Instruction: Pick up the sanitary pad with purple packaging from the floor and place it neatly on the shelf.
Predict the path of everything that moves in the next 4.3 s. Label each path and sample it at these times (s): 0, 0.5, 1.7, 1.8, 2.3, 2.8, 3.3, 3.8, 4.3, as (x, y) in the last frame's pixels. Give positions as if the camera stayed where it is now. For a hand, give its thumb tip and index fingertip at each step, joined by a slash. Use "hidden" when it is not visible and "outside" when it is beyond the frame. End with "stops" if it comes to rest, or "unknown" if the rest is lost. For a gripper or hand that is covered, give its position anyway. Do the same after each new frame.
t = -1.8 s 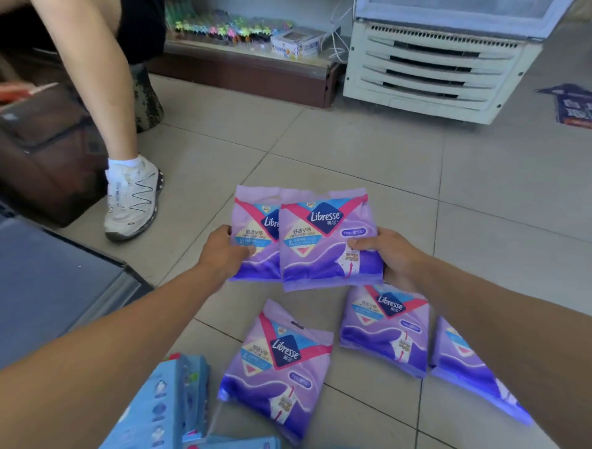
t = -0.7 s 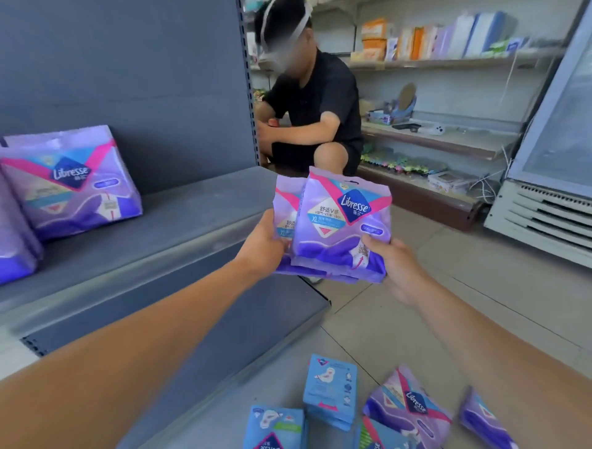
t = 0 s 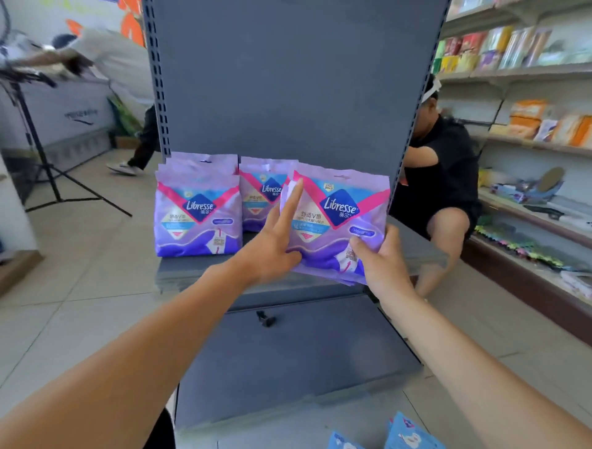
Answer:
purple Libresse pad pack: (335, 222) (290, 208) (273, 207) (273, 207) (273, 212) (269, 210) (262, 212) (262, 212) hidden
left hand: (297, 253)/(303, 182) (253, 235)/(270, 187) (254, 227)/(274, 199) (254, 235)/(275, 205) (262, 250)/(275, 224) (267, 239)/(278, 216) (329, 269)/(338, 234) (439, 341)/(441, 302) outside/(576, 400)
right hand: (354, 235)/(368, 227) (301, 213)/(318, 187) (281, 236)/(296, 198) (284, 237)/(296, 203) (283, 241)/(285, 218) (283, 241)/(282, 220) (356, 286)/(359, 259) outside/(573, 441) outside

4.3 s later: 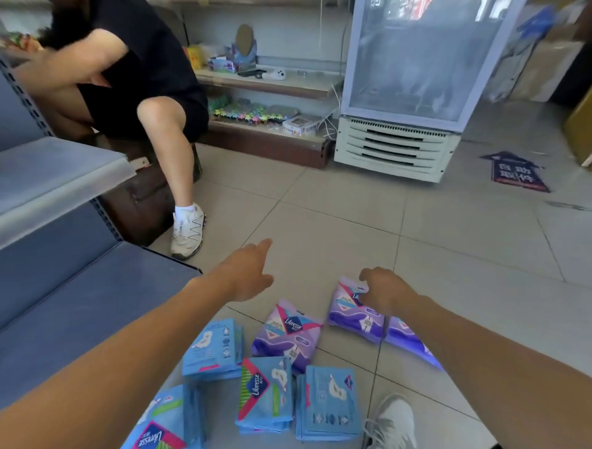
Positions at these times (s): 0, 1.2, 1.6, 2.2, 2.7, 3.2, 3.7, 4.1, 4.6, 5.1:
purple Libresse pad pack: (409, 339) (409, 339) (409, 339) (420, 340) (414, 318) (344, 276) (254, 235) (156, 220) outside outside
left hand: (274, 273)/(270, 233) (354, 301)/(356, 281) (343, 307)/(343, 289) (360, 321)/(346, 282) (355, 312)/(347, 281) (324, 296)/(320, 247) (238, 275)/(229, 216) (98, 281)/(74, 200) outside unknown
right hand: (361, 294)/(362, 277) (402, 312)/(400, 304) (394, 322)/(397, 315) (418, 335)/(449, 343) (427, 315)/(422, 312) (357, 274)/(366, 269) (260, 231)/(279, 213) (134, 224)/(158, 195) outside unknown

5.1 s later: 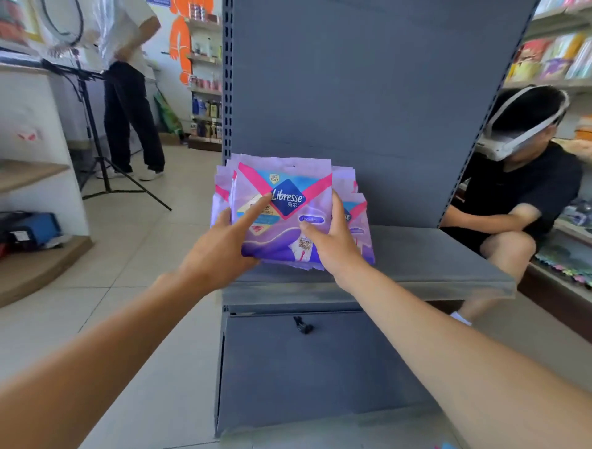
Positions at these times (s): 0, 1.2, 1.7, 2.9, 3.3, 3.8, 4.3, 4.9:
purple Libresse pad pack: (282, 211) (264, 226) (265, 228) (255, 226) stops
left hand: (257, 253)/(268, 192) (259, 267)/(255, 212) (253, 265)/(262, 214) (375, 350)/(366, 307) outside/(561, 415) outside outside outside
right hand: (299, 217)/(328, 187) (272, 256)/(274, 210) (275, 255)/(276, 214) (411, 364)/(403, 331) outside outside outside outside

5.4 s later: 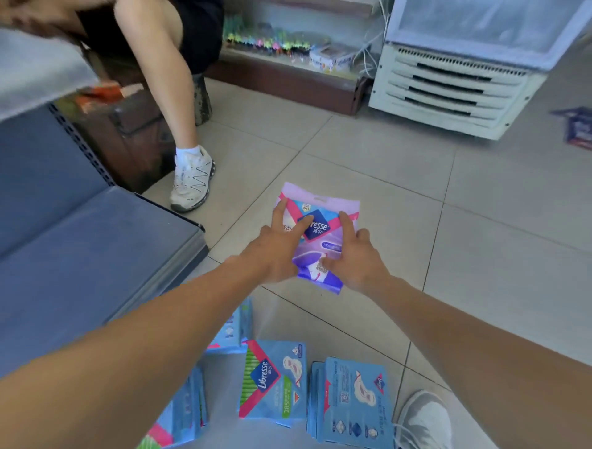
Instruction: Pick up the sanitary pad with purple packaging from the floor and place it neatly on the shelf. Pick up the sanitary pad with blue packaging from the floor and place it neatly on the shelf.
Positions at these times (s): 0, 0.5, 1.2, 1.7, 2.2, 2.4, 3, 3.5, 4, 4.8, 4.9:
purple Libresse pad pack: (316, 237) (142, 113) hidden hidden hidden hidden hidden hidden hidden hidden hidden
left hand: (297, 265)/(308, 214) (104, 195)/(91, 50) unknown
right hand: (321, 255)/(343, 211) (172, 156)/(192, 22) unknown

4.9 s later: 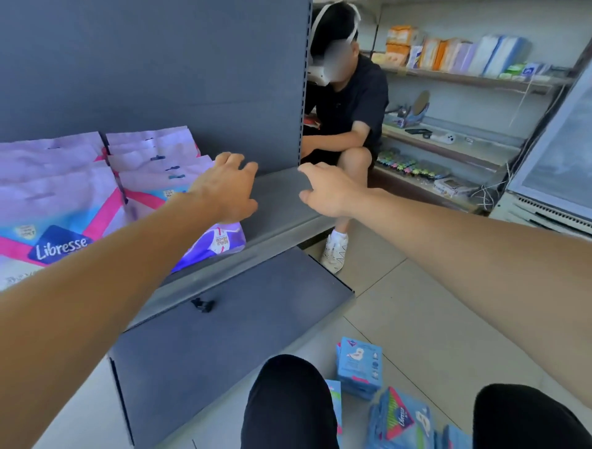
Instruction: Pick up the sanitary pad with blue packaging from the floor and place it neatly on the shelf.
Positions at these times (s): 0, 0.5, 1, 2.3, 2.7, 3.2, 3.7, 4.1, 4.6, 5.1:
blue Libresse pad pack: (360, 361) (360, 361) (360, 361) (363, 358) (370, 331) (365, 335) (360, 349) (338, 343) (329, 342) (336, 341)
blue Libresse pad pack: hidden hidden hidden hidden (393, 347) (393, 347) (393, 347) (393, 347) (375, 340) (391, 334)
left hand: (251, 197)/(249, 162) (315, 236)/(310, 207) (362, 277)/(359, 250) (352, 361)/(342, 351) (369, 347)/(362, 336) (362, 346)/(346, 313) (350, 348)/(341, 308) (327, 342)/(327, 340) (316, 335)/(320, 337) (322, 335)/(326, 336)
right hand: (302, 192)/(304, 175) (368, 234)/(362, 222) (392, 285)/(391, 279) (364, 355)/(372, 359) (362, 329)/(361, 342) (372, 339)/(371, 343) (369, 348)/(365, 344) (380, 340)/(385, 343) (355, 368)/(368, 371) (383, 357)/(387, 361)

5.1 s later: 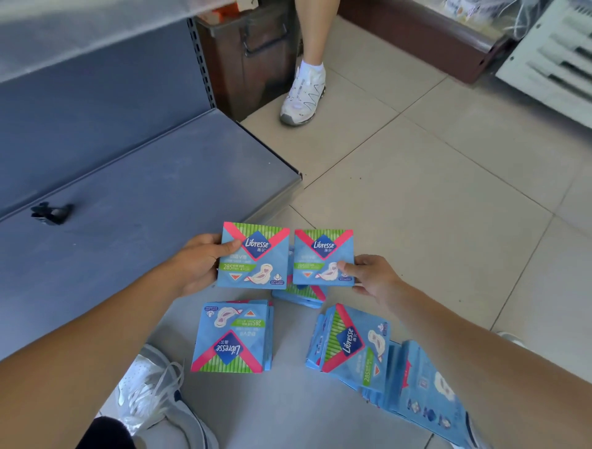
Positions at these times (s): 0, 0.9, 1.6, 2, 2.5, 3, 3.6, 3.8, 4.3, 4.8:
blue Libresse pad pack: (253, 256) outside hidden hidden outside outside outside outside outside hidden
blue Libresse pad pack: (324, 257) hidden hidden outside outside outside outside stops
left hand: (240, 244)/(248, 245) outside/(184, 22) unknown
right hand: (336, 265)/(341, 269) (296, 102)/(283, 105) unknown

